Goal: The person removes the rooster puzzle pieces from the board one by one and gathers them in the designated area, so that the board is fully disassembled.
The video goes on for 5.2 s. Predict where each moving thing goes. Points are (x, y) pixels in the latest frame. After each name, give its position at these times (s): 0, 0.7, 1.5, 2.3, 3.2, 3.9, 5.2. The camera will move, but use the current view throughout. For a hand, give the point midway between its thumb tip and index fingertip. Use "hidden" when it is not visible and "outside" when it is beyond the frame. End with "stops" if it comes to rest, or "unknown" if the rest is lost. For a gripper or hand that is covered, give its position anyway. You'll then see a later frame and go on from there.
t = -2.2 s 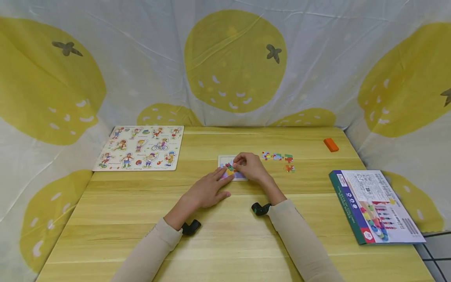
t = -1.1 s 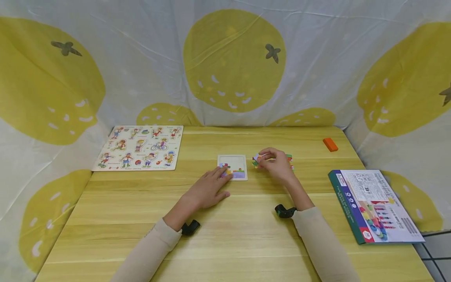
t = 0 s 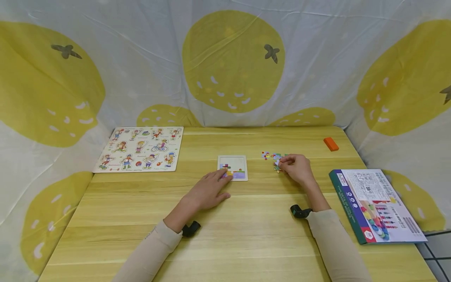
right hand: (275, 164) (277, 162) (248, 161) (227, 164) (223, 165) (223, 166) (230, 162)

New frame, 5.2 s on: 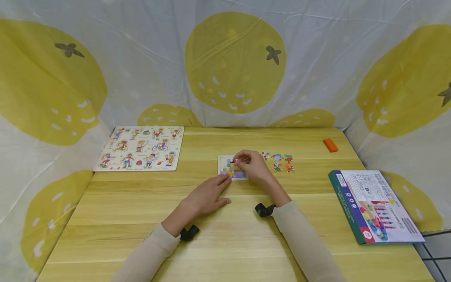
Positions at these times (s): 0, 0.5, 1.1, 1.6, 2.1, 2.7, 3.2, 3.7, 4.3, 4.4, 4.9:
blue-green and cream puzzle piece: (230, 161) (251, 162) (265, 164) (266, 165) (266, 165) hidden hidden (267, 165) stops
right hand: (230, 162) (250, 162) (263, 163) (264, 165) (267, 161) (251, 164) (238, 166) (233, 167) stops

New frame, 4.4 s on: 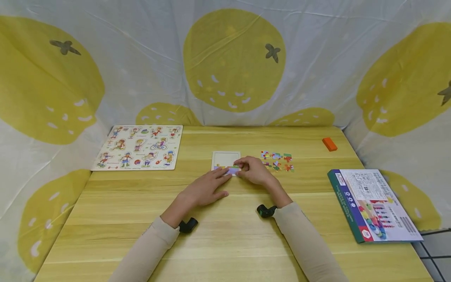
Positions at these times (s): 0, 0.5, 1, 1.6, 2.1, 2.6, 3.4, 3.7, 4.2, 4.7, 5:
purple corner puzzle piece with green spot: (235, 169) (235, 169) (234, 169) (235, 169) (241, 169) (260, 169) (287, 176) (291, 181) stops
right hand: (230, 169) (230, 169) (230, 168) (231, 166) (237, 165) (255, 166) (286, 174) (290, 177) (291, 179) (287, 174) (270, 167)

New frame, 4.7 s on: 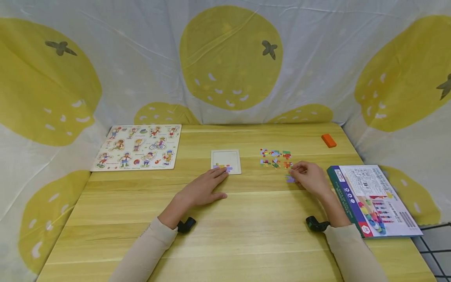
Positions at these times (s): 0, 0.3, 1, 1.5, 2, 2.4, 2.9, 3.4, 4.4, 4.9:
orange and purple puzzle piece: (225, 168) (225, 168) (225, 168) (225, 168) (224, 169) (225, 169) (225, 170) (225, 169) (226, 166) (236, 164)
right hand: (286, 171) (269, 165) (238, 162) (228, 164) (224, 166) (224, 168) (223, 170) (223, 170) (225, 166) (236, 164)

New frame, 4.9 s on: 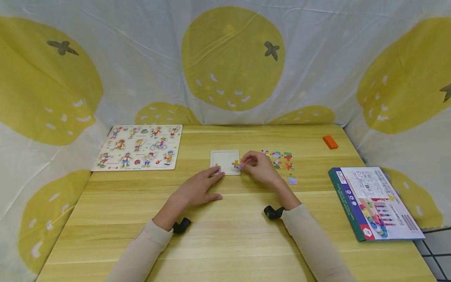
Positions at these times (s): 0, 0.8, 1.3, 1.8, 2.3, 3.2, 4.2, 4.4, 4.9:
orange and purple puzzle piece: (237, 165) (274, 169) (278, 178) (277, 178) (278, 179) hidden (279, 179) stops
right hand: (237, 164) (273, 169) (278, 175) (277, 177) (277, 175) (240, 162) (219, 166) (217, 165) (215, 166)

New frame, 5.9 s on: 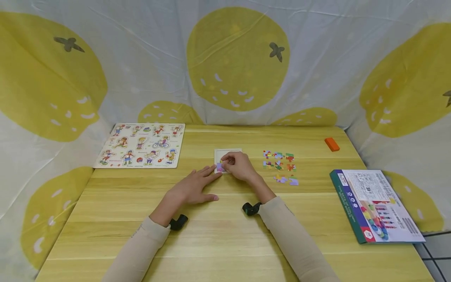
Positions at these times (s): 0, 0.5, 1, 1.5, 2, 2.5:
mostly purple corner puzzle piece: (221, 167) (225, 166) (242, 165) (259, 169) (266, 175) (267, 176)
right hand: (217, 163) (223, 162) (240, 162) (257, 166) (264, 171) (265, 172)

